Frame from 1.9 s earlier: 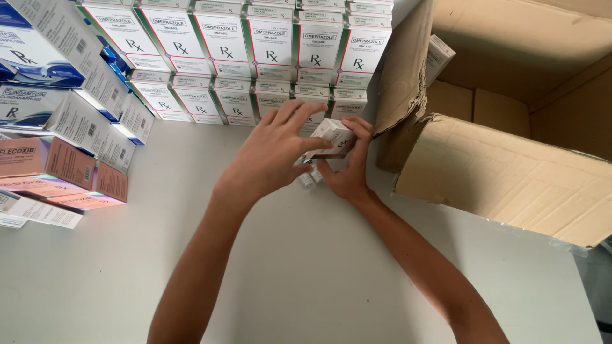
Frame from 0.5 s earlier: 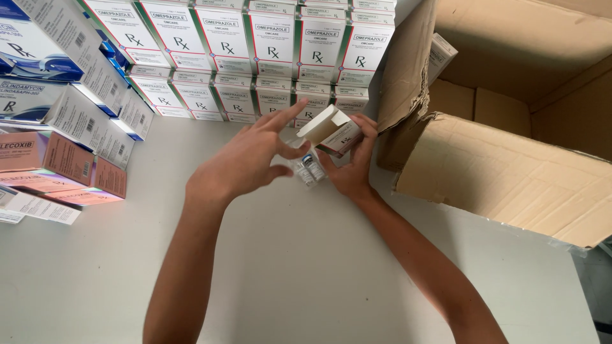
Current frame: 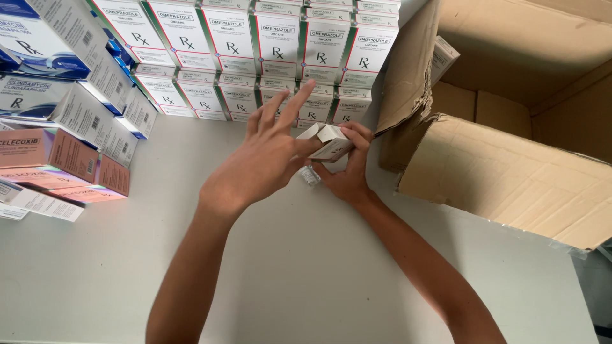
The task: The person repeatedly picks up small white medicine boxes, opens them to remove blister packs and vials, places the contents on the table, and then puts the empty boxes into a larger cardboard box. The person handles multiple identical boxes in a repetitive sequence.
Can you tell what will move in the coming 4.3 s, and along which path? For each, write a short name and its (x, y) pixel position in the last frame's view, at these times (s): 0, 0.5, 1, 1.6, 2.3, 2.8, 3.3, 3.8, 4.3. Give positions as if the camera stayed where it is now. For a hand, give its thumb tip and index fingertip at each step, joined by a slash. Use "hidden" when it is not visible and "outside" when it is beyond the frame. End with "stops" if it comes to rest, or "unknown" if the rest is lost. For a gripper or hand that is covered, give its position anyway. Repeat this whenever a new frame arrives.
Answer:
white omeprazole box: (328, 144) (332, 151) (331, 136) (326, 126) (337, 128) (340, 133) (342, 143) (331, 158) (312, 161)
clear blister tray with vial and ampoule: (309, 175) (309, 175) (309, 175) (309, 175) (309, 175) (309, 175) (309, 175) (309, 175) (273, 121)
folded paper leaflet: hidden hidden hidden hidden (313, 122) (308, 131) (265, 136) (265, 144) (265, 155)
left hand: (303, 160)/(320, 149) (330, 149)/(343, 125) (313, 149)/(312, 141) (299, 153)/(304, 145) (303, 142)/(302, 131) (303, 148)/(302, 126) (268, 152)/(269, 135) (288, 143)/(280, 142) (251, 93)/(241, 93)
right hand: (312, 159)/(345, 131) (310, 163)/(346, 139) (325, 160)/(354, 115) (354, 112)/(345, 94) (369, 122)/(353, 108) (366, 126)/(349, 111) (369, 129)/(350, 120) (356, 147)/(350, 130) (325, 163)/(339, 146)

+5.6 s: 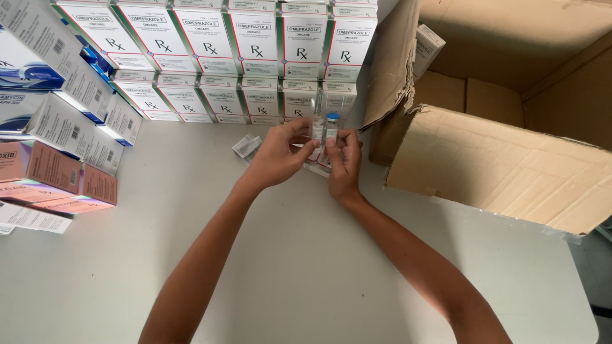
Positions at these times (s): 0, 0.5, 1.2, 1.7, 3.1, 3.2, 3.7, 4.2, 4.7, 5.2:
white omeprazole box: (320, 162) (310, 163) (282, 160) (277, 148) (277, 148) (277, 148) (277, 148) (278, 142) (271, 148) (272, 130)
clear blister tray with vial and ampoule: (326, 129) (318, 130) (288, 121) (191, 91) (241, 82) (245, 83) (274, 96) (238, 93) (237, 85) (242, 86)
folded paper leaflet: (247, 147) (247, 147) (247, 147) (218, 154) (261, 102) (265, 103) (284, 106) (257, 103) (255, 97) (256, 93)
left hand: (316, 142)/(318, 125) (313, 144)/(314, 132) (278, 138)/(278, 122) (219, 124)/(187, 59) (263, 105)/(233, 64) (262, 105)/(236, 64) (285, 112)/(264, 80) (253, 96)/(230, 77) (251, 90)/(227, 71) (257, 90)/(233, 68)
right hand: (330, 140)/(331, 139) (322, 143)/(327, 138) (285, 160)/(303, 133) (254, 155)/(257, 147) (295, 109)/(299, 115) (291, 106)/(303, 102) (295, 103)/(309, 96) (282, 152)/(286, 126) (284, 170)/(275, 131) (273, 151)/(292, 95)

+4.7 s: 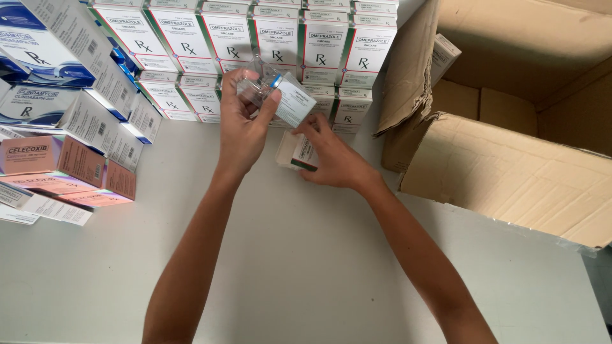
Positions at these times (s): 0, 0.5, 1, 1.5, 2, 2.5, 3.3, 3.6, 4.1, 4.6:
white omeprazole box: (299, 152) (310, 135) (320, 131) (320, 134) (305, 139) (305, 143) (309, 146) (308, 145) (301, 151) (302, 151)
clear blister tray with vial and ampoule: (267, 90) (273, 91) (303, 115) hidden hidden hidden hidden hidden hidden hidden
left hand: (276, 95)/(254, 75) (283, 95)/(261, 73) (308, 120)/(299, 105) (300, 123)/(304, 90) (301, 133)/(307, 118) (299, 131)/(304, 122) (289, 144)/(304, 133) (291, 145)/(301, 134) (288, 156)/(292, 151) (291, 159)/(295, 150)
right hand: (302, 173)/(294, 135) (293, 154)/(315, 100) (294, 145)/(325, 96) (289, 144)/(326, 107) (290, 148)/(318, 117) (316, 130)/(317, 125) (284, 156)/(308, 121) (284, 157)/(308, 120) (282, 167)/(301, 123) (276, 168)/(301, 121)

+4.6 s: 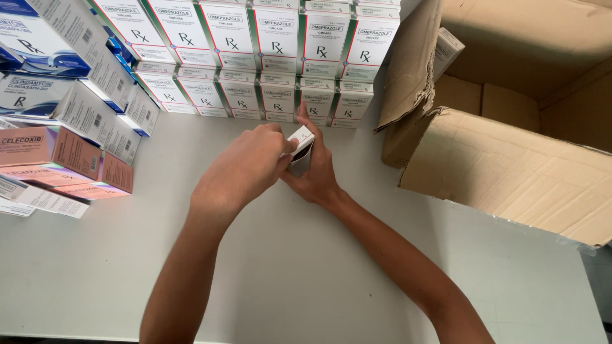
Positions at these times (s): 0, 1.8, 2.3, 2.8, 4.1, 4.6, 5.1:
white omeprazole box: hidden hidden hidden (412, 83) (504, 39) (503, 4) (311, 144)
left hand: (289, 156)/(293, 147) outside unknown

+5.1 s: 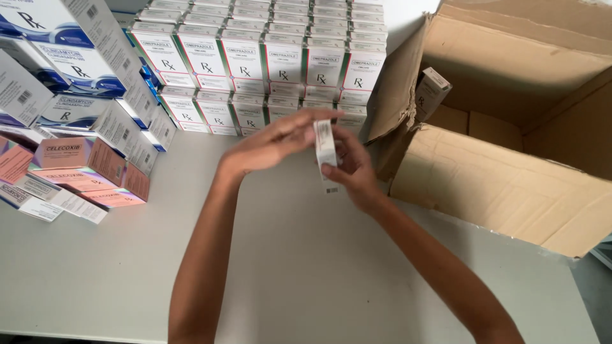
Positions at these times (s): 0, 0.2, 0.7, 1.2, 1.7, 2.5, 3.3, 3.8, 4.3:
clear blister tray with vial and ampoule: hidden hidden hidden hidden hidden hidden (324, 151) (304, 139) (296, 176)
left hand: (317, 138)/(340, 121) (310, 148)/(323, 138) (302, 151)/(307, 130) (305, 161)/(314, 138) (321, 163)/(326, 144) (315, 163)/(323, 141) (323, 169)/(318, 166) (294, 118)/(291, 124) (291, 153)/(285, 165)
right hand: (327, 164)/(328, 129) (328, 162)/(316, 138) (329, 158)/(330, 144) (308, 175)/(332, 141) (310, 176)/(335, 142) (312, 172)/(338, 148) (312, 170)/(343, 147) (310, 170)/(342, 145) (314, 171)/(355, 149)

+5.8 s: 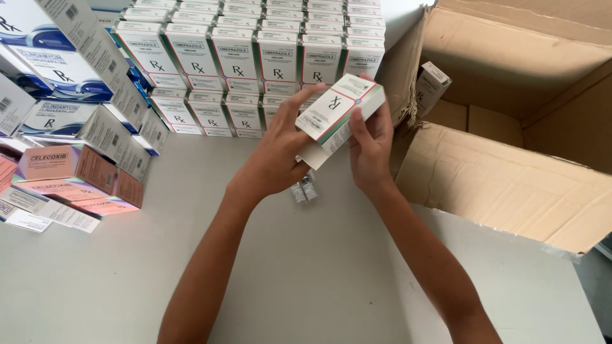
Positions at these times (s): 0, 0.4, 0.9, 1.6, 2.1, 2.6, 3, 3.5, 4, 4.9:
white omeprazole box: (340, 117) (352, 111) (342, 131) (335, 168) (319, 168) (317, 174) stops
clear blister tray with vial and ampoule: (303, 188) (303, 188) (303, 188) (303, 188) (287, 152) (304, 136) (322, 118) (322, 118) (320, 118) (246, 94)
folded paper leaflet: hidden (308, 132) (258, 131) (261, 150) (264, 164) (264, 164) hidden hidden hidden (240, 168)
left hand: (311, 158)/(332, 126) (307, 153)/(310, 148) (269, 145)/(244, 136) (289, 168)/(283, 166) (270, 127)/(263, 127) (293, 115)/(287, 112) (315, 137)/(317, 121) (318, 139)/(321, 126) (315, 141)/(320, 128) (264, 115)/(253, 94)
right hand: (358, 109)/(363, 79) (375, 104)/(376, 79) (343, 128)/(371, 94) (335, 181)/(352, 149) (314, 186)/(333, 162) (318, 150)/(315, 142) (333, 136)/(326, 129) (336, 133)/(327, 127) (333, 135)/(325, 130) (261, 161)/(265, 155)

